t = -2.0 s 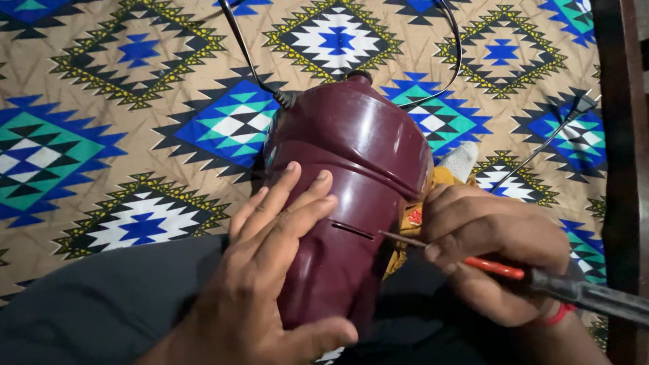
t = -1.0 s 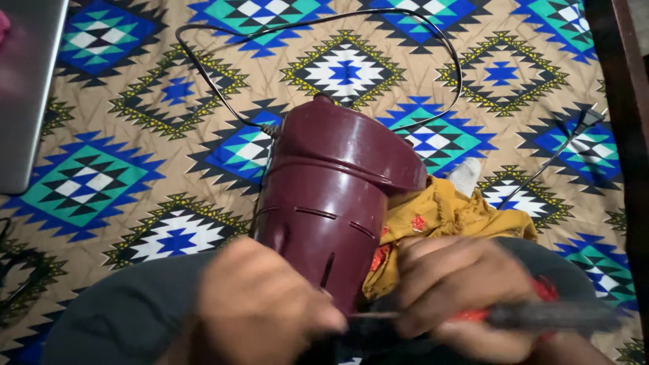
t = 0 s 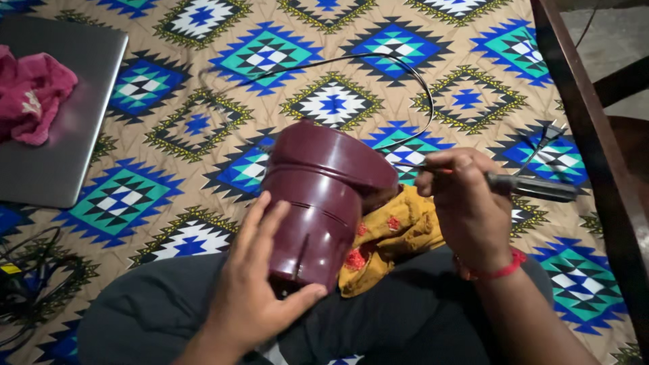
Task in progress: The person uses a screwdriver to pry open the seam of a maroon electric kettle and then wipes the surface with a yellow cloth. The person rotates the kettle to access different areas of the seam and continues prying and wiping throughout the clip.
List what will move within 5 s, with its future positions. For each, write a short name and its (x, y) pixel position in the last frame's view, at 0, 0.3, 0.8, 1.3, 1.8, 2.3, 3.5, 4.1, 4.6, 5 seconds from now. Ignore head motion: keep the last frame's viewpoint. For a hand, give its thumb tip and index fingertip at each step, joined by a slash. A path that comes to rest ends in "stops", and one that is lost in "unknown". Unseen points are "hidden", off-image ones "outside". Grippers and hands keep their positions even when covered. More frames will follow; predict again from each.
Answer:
maroon electric kettle with cord: (322, 201) (319, 202) (315, 204) (324, 215) (318, 211) (323, 215) (322, 206) stops
screwdriver with black and orange handle: (489, 181) (481, 179) (413, 168) (405, 180) (456, 175) (452, 279) (435, 285) (422, 290) (406, 283) (429, 290)
left hand: (316, 288)/(277, 205) (281, 290)/(251, 200) (246, 276)/(246, 202) (276, 296)/(315, 247) (282, 299)/(309, 246) (289, 309)/(282, 234) (290, 274)/(274, 200) (293, 273)/(274, 202) (300, 288)/(282, 209) (301, 281)/(280, 207)
right hand: (465, 161)/(432, 162) (458, 151)/(432, 146) (397, 163)/(389, 159) (392, 170)/(376, 178) (444, 158)/(415, 153) (435, 280)/(408, 267) (400, 269)/(397, 255) (396, 274)/(393, 258) (384, 270)/(380, 252) (402, 273)/(395, 257)

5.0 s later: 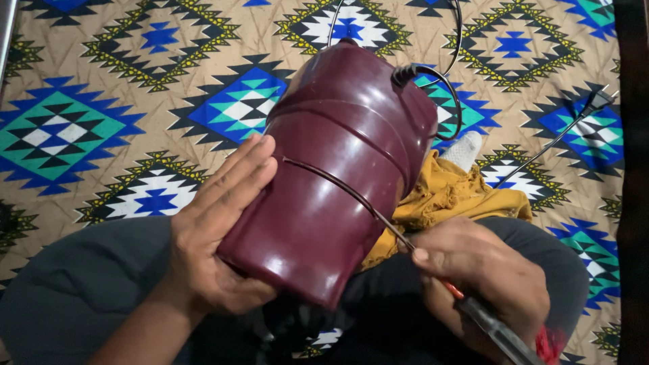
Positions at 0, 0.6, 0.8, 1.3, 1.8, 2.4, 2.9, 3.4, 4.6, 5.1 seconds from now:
maroon electric kettle with cord: (331, 172) (332, 173) (331, 173) (334, 175) (334, 179) (337, 188) (340, 190) (342, 192) stops
screwdriver with black and orange handle: (464, 301) (486, 284) (490, 282) (477, 274) (473, 279) (479, 304) (464, 299) (443, 291) (436, 282) (468, 268)
left hand: (291, 271)/(268, 160) (288, 262)/(271, 161) (289, 262)/(269, 163) (293, 265)/(271, 164) (293, 278)/(273, 167) (297, 288)/(285, 184) (297, 300)/(292, 194) (299, 303)/(294, 199) (304, 304)/(303, 205) (307, 300)/(301, 204)
right hand: (425, 267)/(423, 250) (438, 260)/(437, 246) (445, 256)/(441, 248) (434, 250)/(430, 239) (428, 257)/(427, 244) (430, 271)/(430, 255) (418, 268)/(421, 250) (398, 260)/(399, 247) (379, 250)/(387, 241) (401, 226)/(404, 211)

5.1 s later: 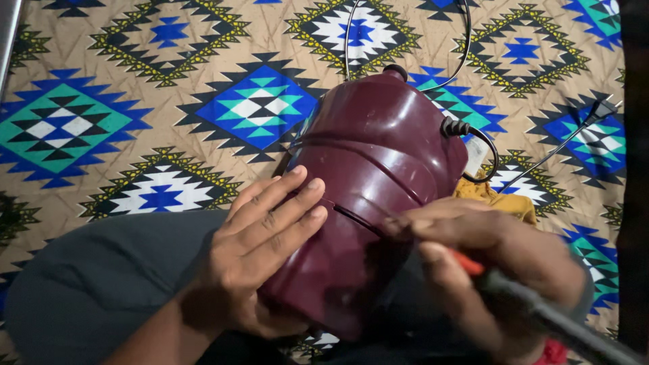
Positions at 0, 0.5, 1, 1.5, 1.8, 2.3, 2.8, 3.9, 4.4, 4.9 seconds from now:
maroon electric kettle with cord: (361, 201) (360, 201) (355, 200) (336, 177) (344, 182) (346, 186) (352, 200) (364, 210) (359, 219) (350, 205)
screwdriver with black and orange handle: (489, 281) (478, 281) outside (528, 265) (534, 269) (515, 293) (505, 311) (455, 304) (494, 308) (554, 236)
left hand: (320, 305)/(317, 210) (319, 307)/(316, 209) (298, 304)/(301, 182) (281, 279)/(259, 157) (283, 287)/(266, 164) (286, 288)/(276, 170) (306, 312)/(296, 188) (319, 320)/(325, 211) (330, 307)/(313, 182) (278, 144)/(290, 138)
right hand: (421, 237)/(424, 222) (418, 238)/(421, 223) outside/(573, 208) (466, 242)/(447, 228) (462, 240)/(447, 228) (438, 251)/(431, 239) (430, 262)/(428, 257) (386, 254)/(383, 244) (422, 272)/(424, 262) (498, 225)/(488, 207)

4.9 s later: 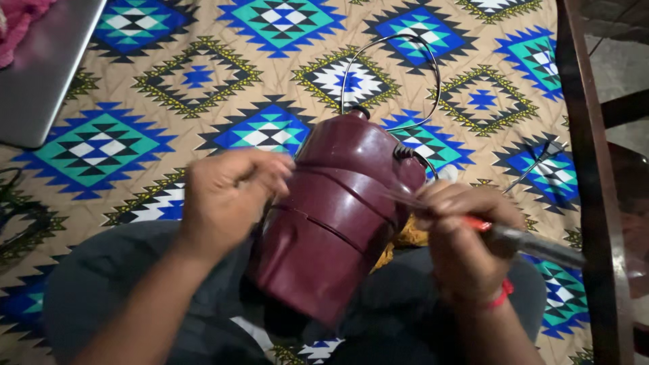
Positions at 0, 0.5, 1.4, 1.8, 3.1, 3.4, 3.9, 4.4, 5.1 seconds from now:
maroon electric kettle with cord: (337, 215) (348, 213) (330, 198) (346, 214) (327, 221) (325, 215) (330, 219) (333, 220) (338, 217)
screwdriver with black and orange handle: (491, 229) (518, 210) (528, 193) (489, 171) (483, 201) (500, 254) (468, 283) (452, 296) (443, 290)
left hand: (280, 165)/(290, 161) (357, 173)/(344, 101) (282, 204)/(286, 142) (298, 306)/(282, 196) (288, 296)/(302, 206) (288, 294)/(305, 218) (297, 292)/(310, 231) (296, 294)/(311, 229) (282, 276)/(311, 226)
right hand: (450, 223)/(442, 210) (501, 175)/(477, 160) (525, 159)/(500, 141) (481, 147)/(465, 131) (501, 174)/(465, 164) (550, 247)/(458, 237) (449, 283)/(426, 264) (410, 278)/(403, 262) (408, 277)/(400, 259)

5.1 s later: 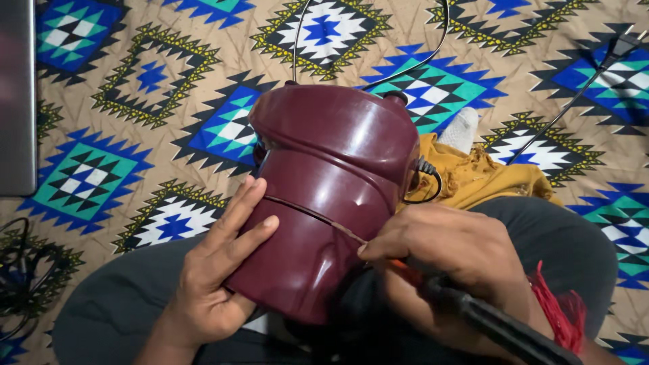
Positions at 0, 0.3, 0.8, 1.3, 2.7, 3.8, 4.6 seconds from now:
screwdriver with black and orange handle: (434, 287) (434, 292) (425, 284) (427, 275) (412, 267) (414, 258) (379, 245)
left hand: (263, 276)/(276, 221) (265, 283)/(281, 224) (268, 283)/(283, 222) (269, 275)/(282, 219) (267, 267)/(286, 218) (250, 286)/(301, 222) (258, 284)/(306, 230)
right hand: (391, 272)/(374, 253) (387, 277)/(374, 256) (378, 264)/(366, 247) (373, 255)/(367, 241) (361, 252)/(353, 233) (367, 245)/(354, 227) (332, 242)/(322, 223)

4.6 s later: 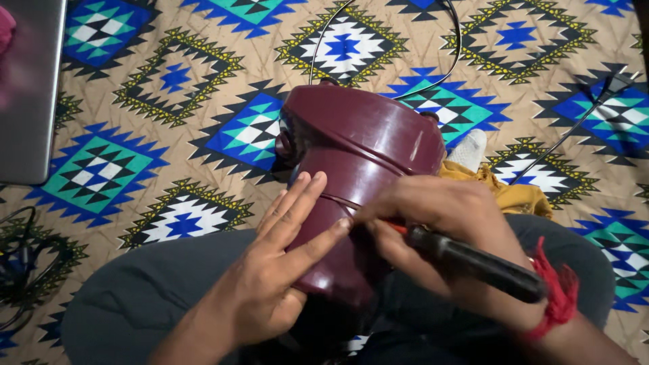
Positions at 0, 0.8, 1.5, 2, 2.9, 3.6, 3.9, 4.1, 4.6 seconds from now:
screwdriver with black and orange handle: (426, 240) (448, 239) (459, 240) (461, 255) (415, 234) (437, 226) (419, 217) (426, 219) (498, 163)
left hand: (291, 280)/(346, 226) (297, 278)/(357, 228) (297, 277)/(363, 218) (292, 279)/(334, 227) (303, 276)/(340, 261) (305, 283)/(343, 263) (306, 282)/(342, 262) (306, 280)/(342, 263) (307, 282)/(327, 236)
right hand: (380, 236)/(370, 218) (398, 233)/(387, 216) (410, 225)/(397, 212) (407, 237)/(400, 223) (372, 227)/(359, 210) (389, 225)/(375, 209) (377, 220)/(361, 203) (383, 223)/(364, 206) (445, 145)/(430, 144)

